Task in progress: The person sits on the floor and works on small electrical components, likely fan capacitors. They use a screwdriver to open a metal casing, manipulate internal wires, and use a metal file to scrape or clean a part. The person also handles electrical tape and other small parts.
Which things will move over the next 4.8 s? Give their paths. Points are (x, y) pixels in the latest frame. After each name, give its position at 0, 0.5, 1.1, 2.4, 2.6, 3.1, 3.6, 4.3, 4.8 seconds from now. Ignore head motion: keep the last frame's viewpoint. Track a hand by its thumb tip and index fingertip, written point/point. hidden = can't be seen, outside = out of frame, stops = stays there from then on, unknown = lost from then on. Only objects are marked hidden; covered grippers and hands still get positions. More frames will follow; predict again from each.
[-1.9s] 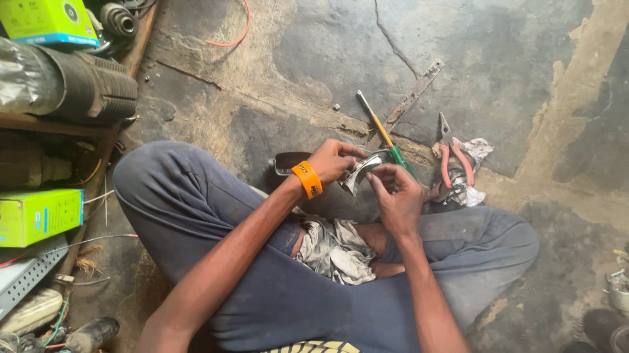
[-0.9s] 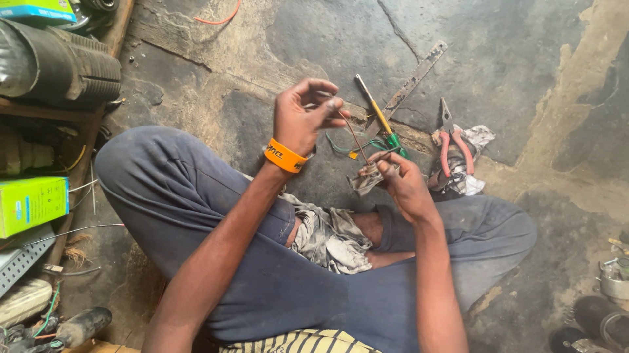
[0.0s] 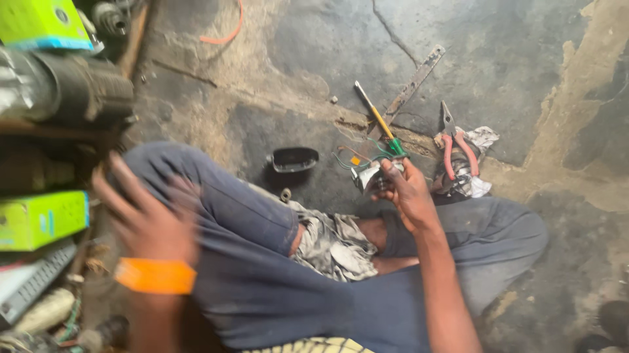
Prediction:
chrome lamp reflector with wires: (371, 176) (359, 187) (356, 174) (357, 180) (359, 182) (371, 190) (369, 184) (369, 183) (377, 180)
left hand: (193, 177)/(121, 154) (349, 209)/(354, 170) (345, 185)/(356, 161) (345, 181)/(361, 162) (346, 179)/(360, 164) (350, 188)/(352, 181) (342, 185)/(345, 178) (343, 186)/(345, 179) (311, 175)/(312, 168)
right hand: (387, 162)/(383, 164) (358, 191)/(354, 177) (366, 183)/(363, 174) (361, 180)/(369, 171) (363, 184)/(367, 162) (380, 189)/(371, 172) (378, 183)/(367, 171) (376, 183)/(367, 168) (386, 183)/(375, 167)

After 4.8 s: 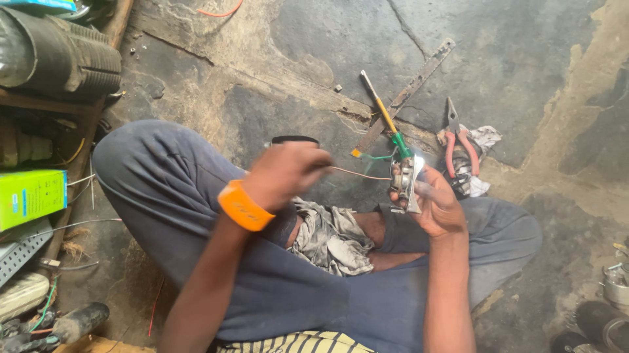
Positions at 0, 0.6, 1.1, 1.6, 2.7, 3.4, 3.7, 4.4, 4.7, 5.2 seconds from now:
chrome lamp reflector with wires: (408, 182) (405, 204) (365, 201) (358, 183) (345, 112) (282, 69) (292, 84) (387, 135) (404, 139) (401, 146)
small glass light bulb: hidden hidden hidden hidden hidden hidden hidden (463, 155) (455, 146) (420, 145)
left hand: (330, 173)/(331, 164) (181, 196)/(59, 183) (370, 220)/(359, 175) (364, 171)/(372, 162) (357, 83)/(359, 102) (276, 25)/(294, 46) (296, 42)/(306, 57) (379, 106)/(392, 113) (390, 135)/(411, 121) (387, 145)/(404, 128)
right hand: (416, 186)/(401, 166) (411, 203)/(397, 180) (363, 203)/(363, 185) (389, 135)/(395, 128) outside unknown

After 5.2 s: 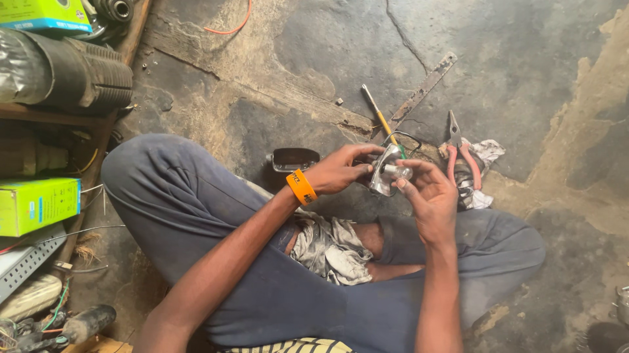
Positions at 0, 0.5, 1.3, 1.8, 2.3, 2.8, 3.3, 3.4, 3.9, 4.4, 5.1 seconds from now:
chrome lamp reflector with wires: (384, 171) (382, 167) (380, 168) (387, 169) (389, 178) (390, 184) (382, 183) (382, 182) (373, 170) stops
small glass light bulb: (399, 172) (430, 182) (447, 190) (447, 190) (447, 187) (444, 185) (442, 183) (442, 183) (410, 178) (386, 176) (386, 176)
left hand: (371, 169)/(388, 153) (370, 163)/(386, 150) (364, 169)/(383, 153) (368, 170)/(387, 147) (370, 176)/(389, 147) (379, 179)/(398, 164) (382, 177)/(400, 168) (383, 177)/(399, 170) (371, 164)/(382, 154) (359, 162)/(374, 151) (358, 161)/(372, 151)
right hand: (399, 182)/(406, 163) (429, 196)/(446, 170) (448, 196)/(458, 171) (449, 197)/(456, 172) (452, 196)/(460, 172) (449, 196)/(457, 172) (447, 194)/(454, 172) (447, 194)/(454, 171) (418, 187)/(419, 170) (384, 185)/(392, 171) (386, 184)/(392, 174)

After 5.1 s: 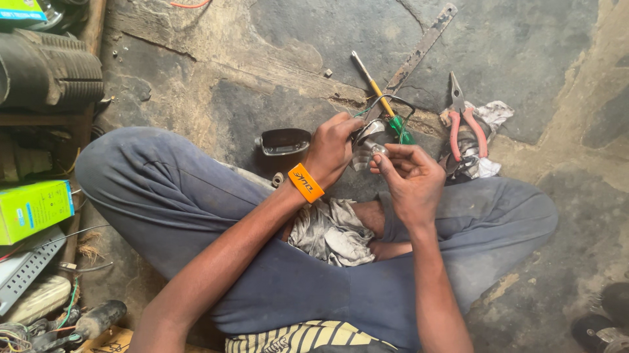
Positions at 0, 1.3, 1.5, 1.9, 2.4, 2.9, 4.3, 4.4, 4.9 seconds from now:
chrome lamp reflector with wires: (367, 144) (362, 139) (362, 136) (327, 119) (321, 117) (319, 112) (316, 105) stops
small glass light bulb: (376, 149) (406, 144) (411, 140) (390, 149) (387, 165) stops
red-handled needle-nose pliers: (462, 113) (462, 113) (462, 113) (462, 113) (459, 128) (451, 119) (421, 116) stops
small crumpled dirty rag: (479, 138) (479, 138) (479, 138) (479, 138) (479, 138) (479, 138) (448, 132) (447, 132) (453, 130)
left hand: (347, 136)/(362, 122) (355, 132)/(364, 121) (354, 130)/(365, 121) (313, 114)/(325, 98) (316, 130)/(325, 109) (328, 133)/(326, 107) (378, 240)/(409, 224) (374, 239)/(401, 224) (388, 233)/(390, 222)
right hand: (379, 157)/(385, 147) (423, 141)/(411, 137) (413, 142)/(413, 136) (366, 159)/(378, 143) (444, 158)/(471, 136) (438, 164)/(494, 126) (451, 162)/(469, 135) (447, 163)/(467, 131) (551, 190)/(585, 173)

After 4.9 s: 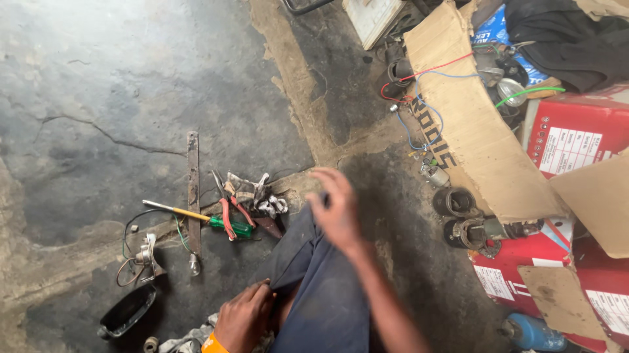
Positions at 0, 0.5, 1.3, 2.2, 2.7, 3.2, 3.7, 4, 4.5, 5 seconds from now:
black pointed lamp housing with socket: (514, 71) (514, 71) hidden hidden (194, 283) (194, 256) (197, 258) (188, 253) (193, 255) (198, 260)
whitish oval lamp reflector: (510, 92) (510, 92) hidden hidden (237, 265) (227, 237) (228, 237) (228, 271) (225, 280) (226, 279)
left hand: (273, 297)/(268, 288) (271, 293)/(267, 288) (273, 286)/(267, 281) (275, 288)/(271, 280) (187, 258)/(197, 247) (196, 261)/(201, 241) (195, 255)/(204, 244) (191, 256)/(198, 243) (194, 258)/(202, 240) (199, 262)/(209, 244)
right hand: (311, 192)/(315, 172) (559, 68)/(567, 55) (498, 90)/(517, 50) (506, 65)/(530, 26) (231, 283)/(201, 262) (226, 252)/(210, 230) (228, 253)/(207, 227) (228, 280)/(211, 265) (223, 277)/(210, 265) (223, 271)/(207, 259)

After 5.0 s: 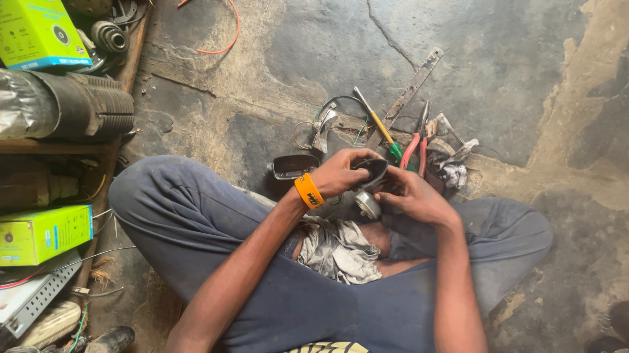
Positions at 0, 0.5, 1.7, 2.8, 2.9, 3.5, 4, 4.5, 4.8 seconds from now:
black pointed lamp housing with socket: (370, 174) (378, 176) (378, 160) (376, 157) (375, 156) (372, 173) (373, 174) (376, 171) (375, 165)
left hand: (367, 176)/(382, 166) (370, 176)/(387, 168) (368, 157)/(379, 152) (366, 152)/(381, 146) (364, 152)/(380, 146) (376, 158)/(379, 174) (381, 160)/(381, 175) (376, 163)/(381, 157) (375, 163)/(379, 152)
right hand: (376, 198)/(368, 177) (383, 188)/(376, 167) (385, 174)/(382, 159) (385, 171)/(379, 158) (389, 168)/(384, 155) (381, 178)/(378, 166) (378, 181)/(380, 171) (384, 174)/(385, 168) (384, 171)/(384, 167)

